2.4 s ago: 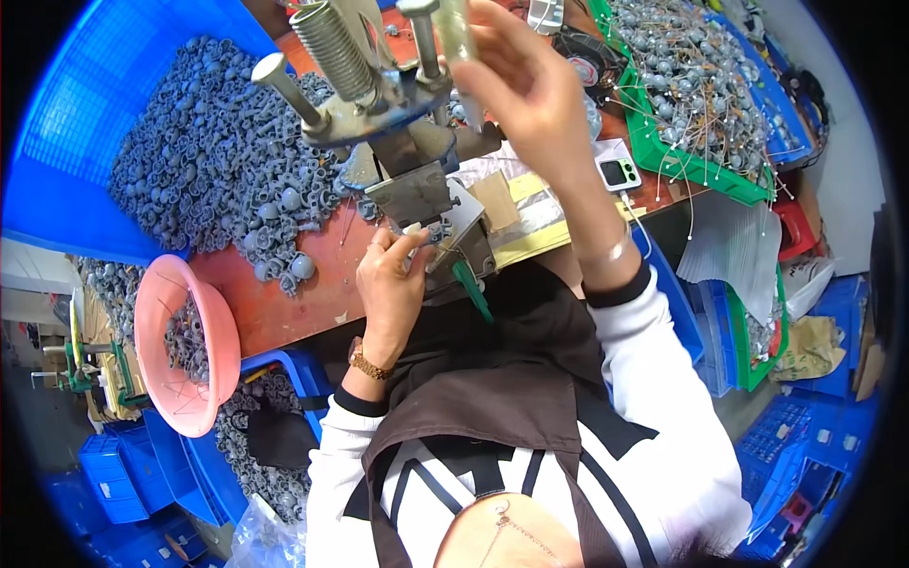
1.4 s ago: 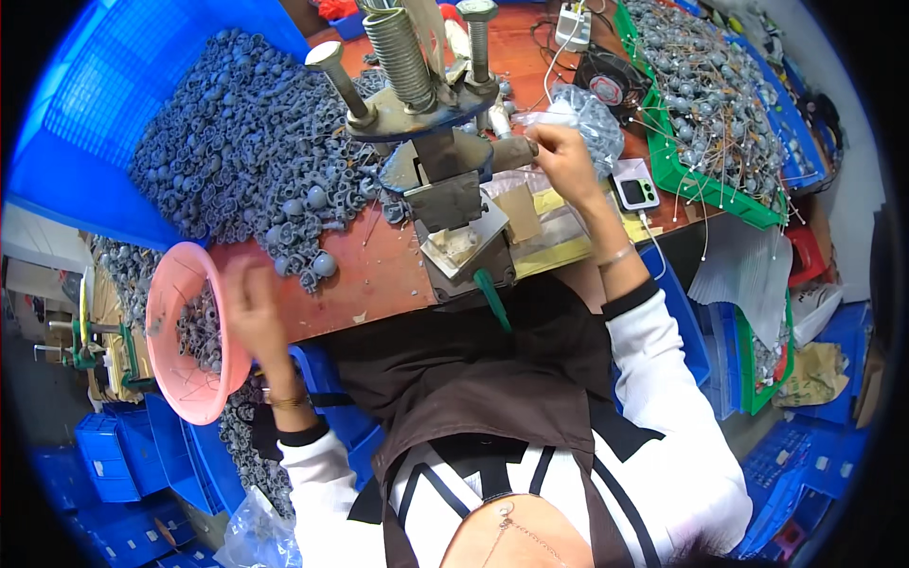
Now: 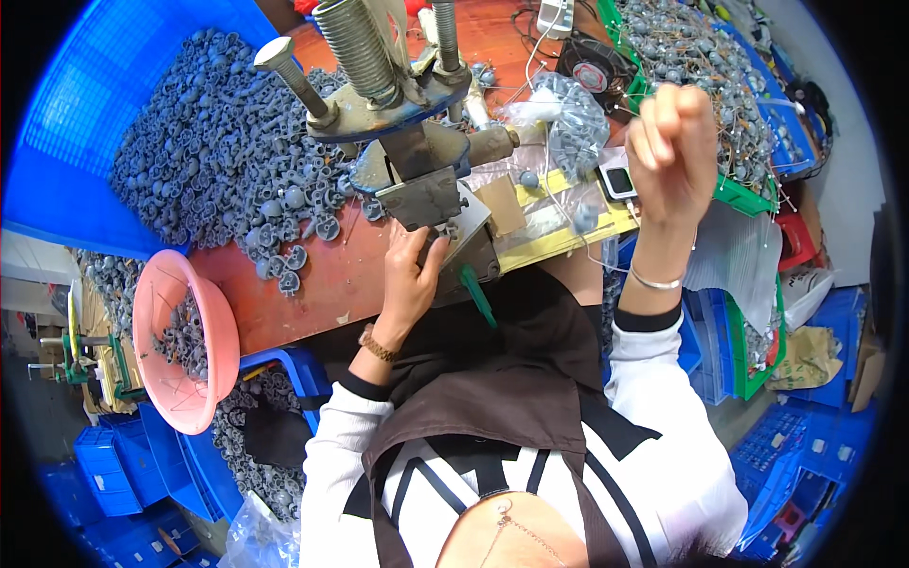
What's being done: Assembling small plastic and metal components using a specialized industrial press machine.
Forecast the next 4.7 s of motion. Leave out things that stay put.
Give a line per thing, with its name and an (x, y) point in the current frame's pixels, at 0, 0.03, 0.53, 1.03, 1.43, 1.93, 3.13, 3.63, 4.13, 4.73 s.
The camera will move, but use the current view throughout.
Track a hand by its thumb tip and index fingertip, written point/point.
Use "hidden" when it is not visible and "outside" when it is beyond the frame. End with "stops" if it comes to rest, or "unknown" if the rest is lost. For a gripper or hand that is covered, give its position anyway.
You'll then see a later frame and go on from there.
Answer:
press lever with red knob: (433, 31) (433, 31) (433, 31) (433, 31) (433, 31) (433, 31) (433, 31) (433, 31) (578, 310) (436, 35)
copper wire with gray ball: (646, 139) (665, 129) (593, 232) (550, 260) (442, 263) (435, 267) (448, 267) (446, 254) (450, 251) (178, 292)
gray plastic half shell: hidden hidden hidden hidden (358, 244) (392, 242) (438, 281) (424, 245) (431, 243) (166, 298)
left hand: (444, 246)/(435, 231) (443, 246)/(435, 231) (441, 242)/(437, 229) (312, 228)/(310, 214) (339, 240)/(355, 212) (385, 250)/(385, 219) (450, 287)/(437, 266) (433, 248)/(428, 233) (440, 254)/(435, 242) (170, 347)/(178, 324)
right hand: (698, 123)/(683, 117) (704, 136)/(688, 133) (629, 233)/(608, 232) (550, 253)/(546, 259) (443, 267)/(456, 281) (428, 271)/(440, 287) (449, 267)/(449, 255) (485, 198)/(489, 187) (507, 293)/(537, 266) (491, 123)/(504, 127)

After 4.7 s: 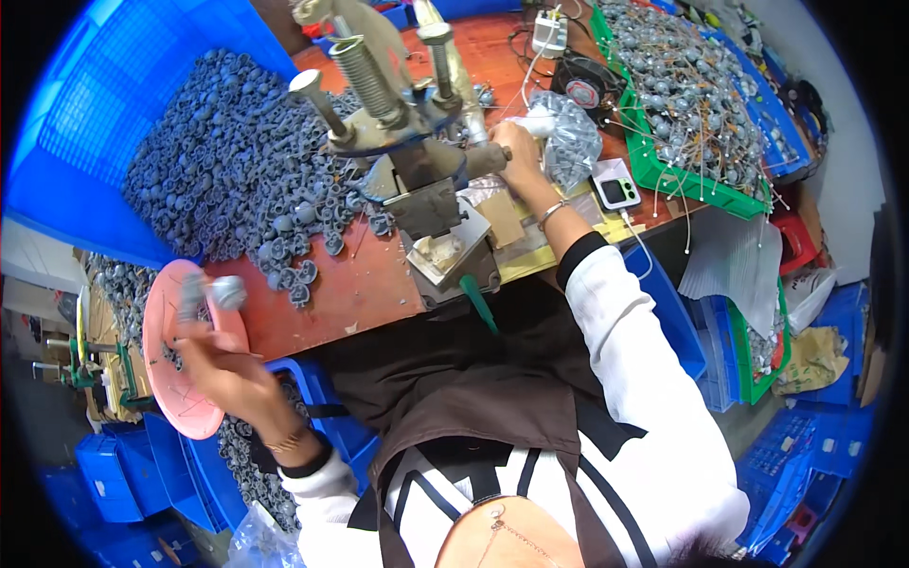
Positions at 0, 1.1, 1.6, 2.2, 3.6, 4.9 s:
press lever with red knob: (462, 85) (462, 85) (462, 85) (462, 85) hidden (516, 93)
copper wire with gray ball: hidden (545, 134) (566, 201) (430, 271) (431, 270) (436, 280)
gray plastic half shell: hidden (344, 240) (340, 240) (381, 256) (420, 268) (436, 262)
left hand: (193, 340)/(202, 320) (444, 250)/(444, 240) (343, 246)/(344, 229) (389, 264)/(382, 246) (416, 273)/(402, 253) (436, 289)/(430, 298)
right hand: (483, 144)/(494, 147) (552, 128)/(545, 141) (576, 188)/(565, 198) (437, 272)/(452, 278) (443, 258)/(443, 255) (527, 141)/(528, 123)

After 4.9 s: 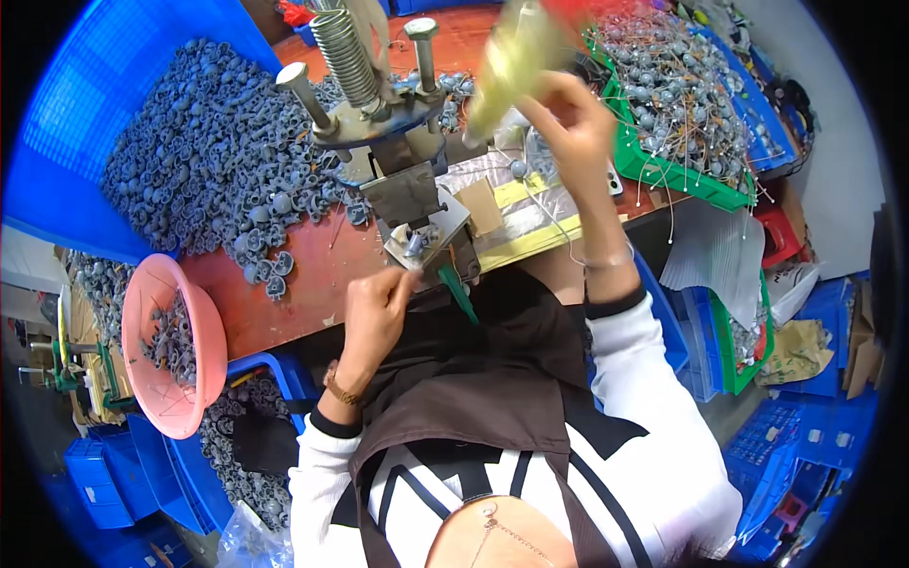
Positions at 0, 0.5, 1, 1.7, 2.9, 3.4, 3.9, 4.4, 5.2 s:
press lever with red knob: (504, 71) (420, 52) (420, 52) (420, 52) (420, 52) hidden hidden hidden (518, 69)
copper wire with gray ball: hidden hidden (537, 113) (482, 204) (398, 266) (406, 257) (423, 244) (411, 247) (411, 251)
gray plastic half shell: hidden (270, 289) (282, 284) (405, 243) (425, 232) stops
gray plastic half shell: hidden hidden hidden hidden (351, 236) (391, 248) (398, 252) (404, 256) (408, 239)
left hand: (416, 274)/(410, 284) (147, 333)/(142, 315) (296, 279)/(285, 267) (395, 258)/(390, 247) (364, 253)/(352, 240) (404, 266)/(376, 235) (375, 269)/(384, 258) (417, 258)/(408, 242) (418, 247)/(415, 232)
right hand: (515, 118)/(517, 100) (487, 118)/(493, 119) (559, 105)/(541, 97) (510, 189)/(494, 177) (404, 265)/(420, 288) (408, 259)/(414, 273) (440, 236)/(436, 237) (425, 237)/(427, 232) (468, 124)/(474, 91)

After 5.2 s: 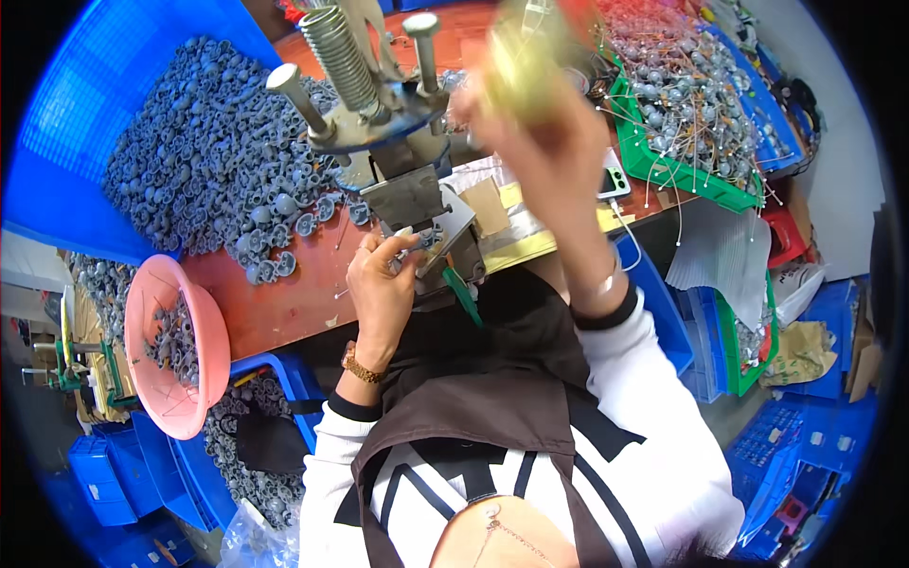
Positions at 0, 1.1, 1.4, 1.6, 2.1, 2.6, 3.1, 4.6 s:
press lever with red knob: (523, 71) (401, 47) stops
copper wire with gray ball: hidden hidden (484, 71) (473, 49) (585, 105) (464, 262) (407, 272) (424, 246)
gray plastic half shell: hidden (295, 228) (304, 225) (334, 229) (403, 241) (407, 234) (407, 234) hidden
gray plastic half shell: hidden hidden hidden hidden hidden hidden (354, 240) (414, 237)
left hand: (419, 257)/(415, 241) (291, 240)/(283, 232) (315, 234)/(311, 228) (346, 242)/(340, 236) (394, 251)/(392, 242) (299, 222)/(294, 207) (359, 256)/(350, 226) (415, 259)/(405, 247)
right hand: (470, 134)/(476, 97) (464, 102)/(474, 101) (485, 79)/(496, 80) (486, 42)/(491, 46) (589, 108)/(566, 83) (490, 272)/(483, 273) (414, 275)/(430, 288) (432, 249)/(434, 245)

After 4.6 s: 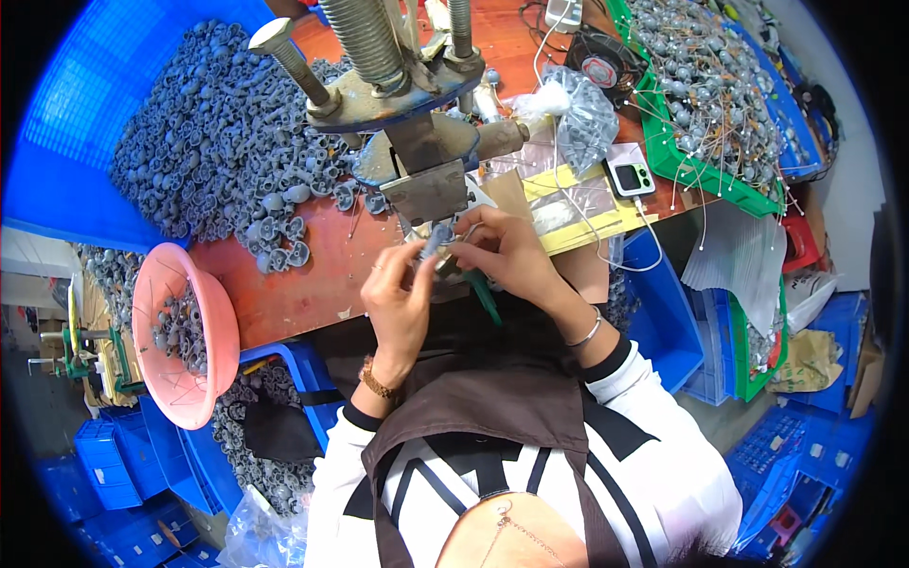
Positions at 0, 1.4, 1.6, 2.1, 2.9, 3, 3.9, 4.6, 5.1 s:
copper wire with gray ball: (449, 247) (432, 266) (424, 266) (229, 265) hidden hidden hidden hidden hidden
gray plastic half shell: (438, 237) (439, 250) (430, 251) (181, 300) hidden hidden hidden hidden hidden
copper wire with gray ball: hidden hidden hidden hidden (513, 62) (518, 59) (555, 232) (438, 273) (480, 266)
gray plastic half shell: hidden hidden hidden hidden (295, 209) (321, 213) (448, 227) stops
gray plastic half shell: hidden hidden hidden hidden hidden hidden hidden (387, 242) (480, 258)
left hand: (438, 261)/(428, 247) (413, 276)/(427, 255) (407, 276)/(417, 258) (173, 343)/(181, 321) (302, 217)/(294, 204) (315, 223)/(312, 206) (347, 192)/(341, 182) (371, 244)/(384, 218) (467, 265)/(475, 246)
right hand: (457, 252)/(459, 246) (454, 162)/(460, 147) (461, 175)/(466, 162) (512, 96)/(509, 102) (536, 47)/(514, 46) (549, 37)/(523, 37) (557, 260)/(534, 287) (447, 278)/(458, 300) (496, 276)/(494, 273)

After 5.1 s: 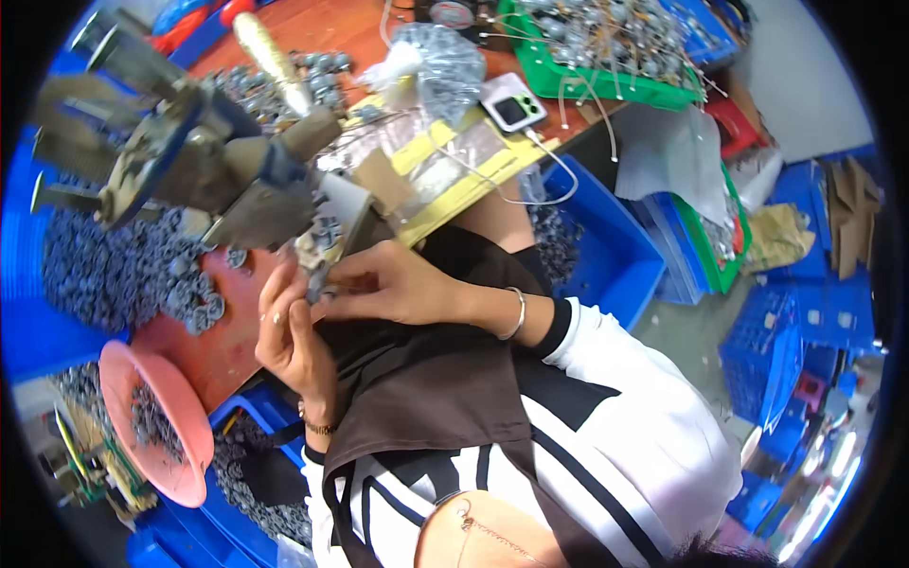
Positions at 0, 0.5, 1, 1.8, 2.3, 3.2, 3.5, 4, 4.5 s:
press lever with red knob: (273, 64) (273, 64) (273, 64) (273, 64) (414, 344) (138, 90) stops
copper wire with gray ball: (318, 295) (318, 257) (296, 283) (291, 299) (287, 308) hidden hidden hidden hidden
gray plastic half shell: (315, 287) (307, 287) (300, 287) (280, 273) (295, 282) hidden hidden hidden hidden
copper wire with gray ball: hidden hidden hidden hidden hidden (292, 56) (406, 191) (320, 298) (321, 325)
gray plastic half shell: (237, 257) (237, 257) (237, 257) (237, 257) (237, 257) (237, 257) (242, 263) (326, 243) (336, 235)
left hand: (302, 300)/(306, 275) (230, 320)/(217, 294) (287, 309)/(261, 287) (293, 288)/(284, 272) (296, 299)/(287, 292) (204, 303)/(188, 288) (225, 287)/(206, 274) (308, 275)/(272, 251) (291, 267)/(276, 258)
right hand: (336, 301)/(340, 296) (346, 250)/(348, 241) (312, 277)/(311, 269) (292, 116)/(285, 96) (317, 355)/(322, 323) (282, 74)/(288, 48) (362, 188)/(336, 176) (361, 350)/(365, 345) (365, 344)/(370, 343)

